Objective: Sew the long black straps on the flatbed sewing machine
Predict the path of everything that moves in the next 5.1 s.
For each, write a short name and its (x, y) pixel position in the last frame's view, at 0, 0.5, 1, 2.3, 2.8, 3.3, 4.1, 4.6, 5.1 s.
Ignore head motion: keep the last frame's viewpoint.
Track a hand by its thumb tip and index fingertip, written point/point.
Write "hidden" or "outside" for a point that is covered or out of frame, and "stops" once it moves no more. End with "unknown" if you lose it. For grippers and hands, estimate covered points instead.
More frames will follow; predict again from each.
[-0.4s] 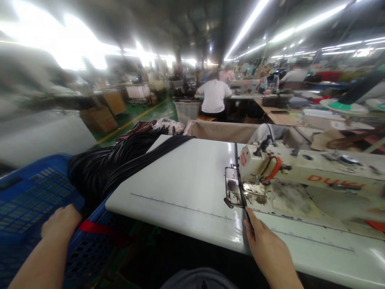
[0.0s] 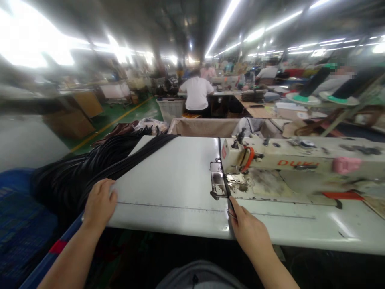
long black strap: (227, 189) (229, 194) (230, 197) (220, 147) (221, 147) (221, 146) (206, 152) (207, 155) (206, 160)
small metal thread snips: (232, 214) (232, 218) (249, 218) (249, 218) (250, 219) (250, 219) (252, 225) stops
left hand: (116, 188)/(116, 182) (219, 203)/(225, 193) (232, 208)/(228, 192) (228, 197)/(226, 186) (224, 190)/(226, 183) (219, 175)/(224, 172) (218, 178)/(220, 178) (219, 185)/(221, 183) (225, 193)/(225, 187)
right hand: (235, 211)/(231, 198) (234, 214)/(232, 199) (240, 209)/(237, 208) (242, 211)/(237, 211) (242, 212)/(237, 212) (242, 213)/(237, 214) (245, 218)/(238, 217) stops

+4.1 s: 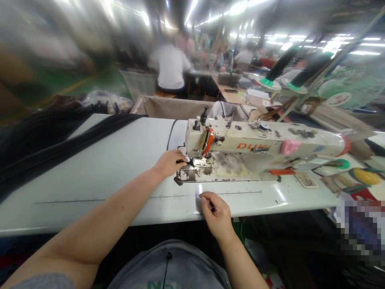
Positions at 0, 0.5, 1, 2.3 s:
long black strap: (171, 134) (170, 138) (169, 143) (136, 183)
small metal thread snips: (210, 204) (209, 204) (209, 205) (276, 241)
left hand: (184, 162)/(186, 162) (185, 169)/(187, 167) (190, 176)/(191, 170) (196, 190)/(197, 187)
right hand: (204, 199)/(199, 198) (205, 198)/(199, 198) (204, 199)/(199, 199) (261, 226)/(255, 227)

